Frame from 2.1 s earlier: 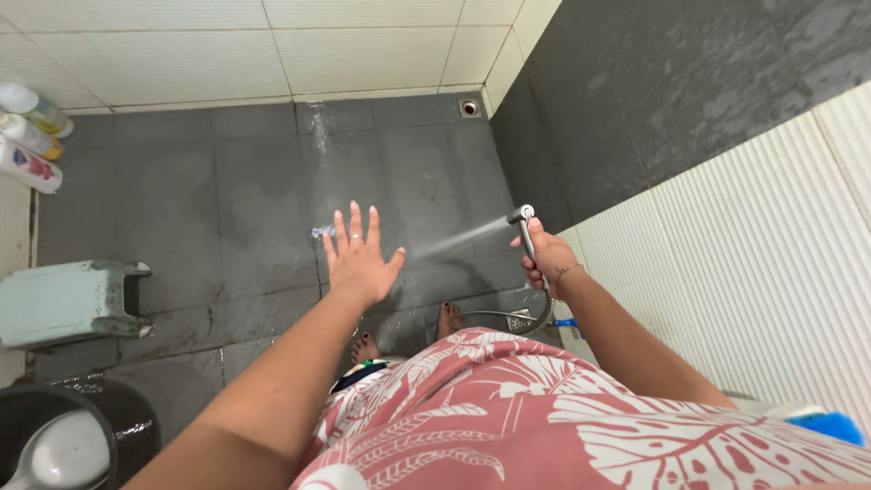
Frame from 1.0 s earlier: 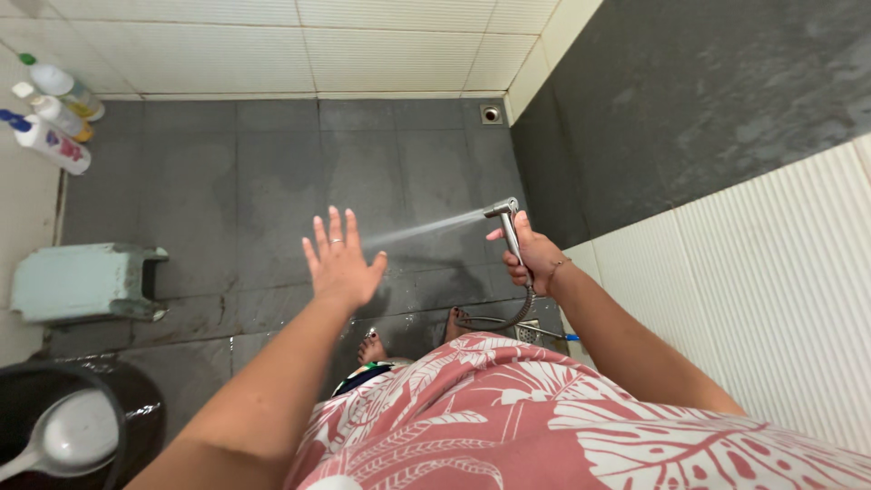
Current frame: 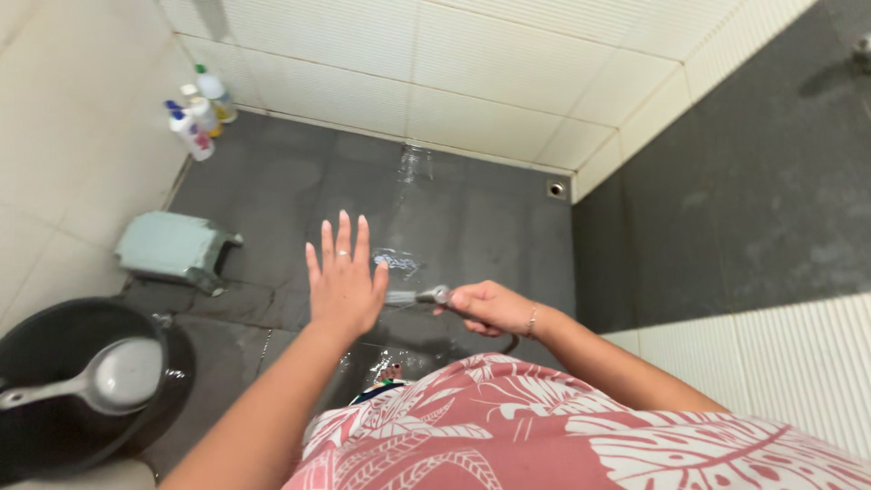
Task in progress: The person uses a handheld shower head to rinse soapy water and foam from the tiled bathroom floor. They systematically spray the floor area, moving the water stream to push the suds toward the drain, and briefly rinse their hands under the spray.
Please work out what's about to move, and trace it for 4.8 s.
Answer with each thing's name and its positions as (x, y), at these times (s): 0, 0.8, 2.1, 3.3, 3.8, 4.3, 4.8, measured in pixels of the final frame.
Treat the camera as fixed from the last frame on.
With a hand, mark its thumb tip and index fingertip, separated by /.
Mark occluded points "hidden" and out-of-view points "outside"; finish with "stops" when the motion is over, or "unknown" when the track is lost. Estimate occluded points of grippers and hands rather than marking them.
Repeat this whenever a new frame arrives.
chrome handheld sprayer with hose: (446, 299) (465, 268) (582, 296) (678, 386) (670, 429) (713, 470) outside
left hand: (385, 265)/(359, 218) (363, 262)/(334, 218) (461, 256)/(449, 208) (532, 288)/(535, 240) (580, 289)/(585, 236) (594, 303)/(602, 249) (612, 319)/(623, 261)
right hand: (452, 296)/(439, 315) (473, 250)/(441, 267) (596, 289)/(565, 286) (675, 397)/(674, 383) (662, 439)/(680, 418) (693, 479)/(724, 459) outside

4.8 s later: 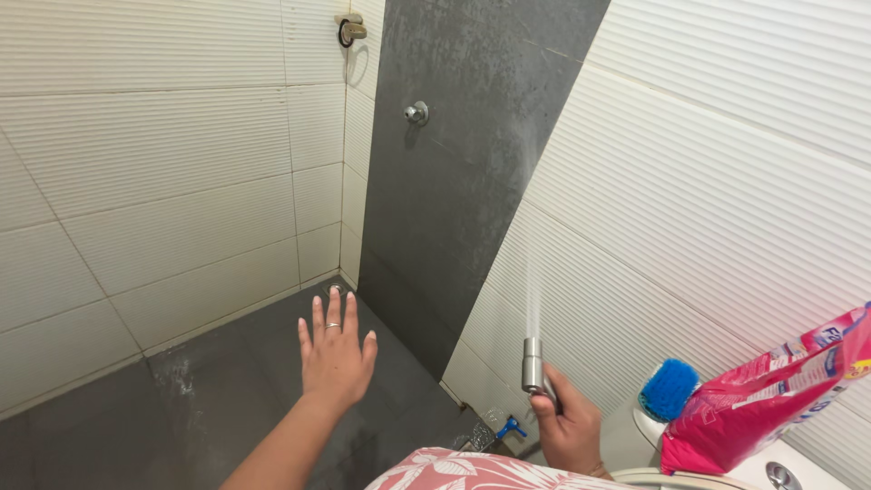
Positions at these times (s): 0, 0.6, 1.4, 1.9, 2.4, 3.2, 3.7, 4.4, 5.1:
chrome handheld sprayer with hose: (540, 381) (454, 391) (392, 373) (331, 370) (302, 373) (300, 371) (279, 389) (305, 377) (353, 361)
left hand: (372, 336)/(347, 295) (350, 350)/(322, 311) (282, 373)/(245, 340) (231, 398)/(185, 369) (207, 417)/(157, 391) (199, 429)/(147, 406) (243, 357)/(255, 352) (323, 349)/(318, 350) (355, 350)/(367, 363)
right hand: (532, 394)/(541, 365) (457, 408)/(459, 373) (406, 393)/(382, 371) (349, 362)/(319, 380) (320, 343)/(296, 387) (306, 350)/(297, 390) (287, 384)/(291, 412) (308, 374)/(319, 406) (354, 380)/(355, 373)

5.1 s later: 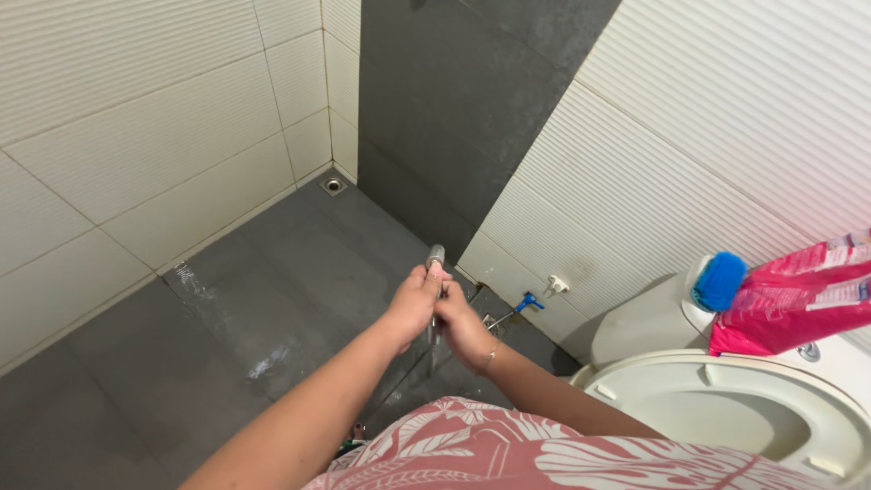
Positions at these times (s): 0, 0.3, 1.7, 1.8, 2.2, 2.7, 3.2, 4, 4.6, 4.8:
chrome handheld sprayer with hose: (435, 278) (462, 312) (477, 331) (479, 331) (470, 309) (477, 313) (512, 267) (499, 263) stops
left hand: (440, 267)/(450, 278) (464, 315)/(462, 316) (475, 337)/(469, 346) (476, 335)/(472, 331) (479, 340)/(458, 306) (469, 346)/(452, 301) (463, 352)/(445, 318) (473, 345)/(455, 319) stops
right hand: (440, 296)/(436, 289) (474, 298)/(470, 303) (474, 316)/(466, 309) (480, 311)/(467, 311) (461, 320)/(459, 320) (505, 335)/(510, 325) (557, 288)/(559, 277) (547, 286)/(549, 277) stops

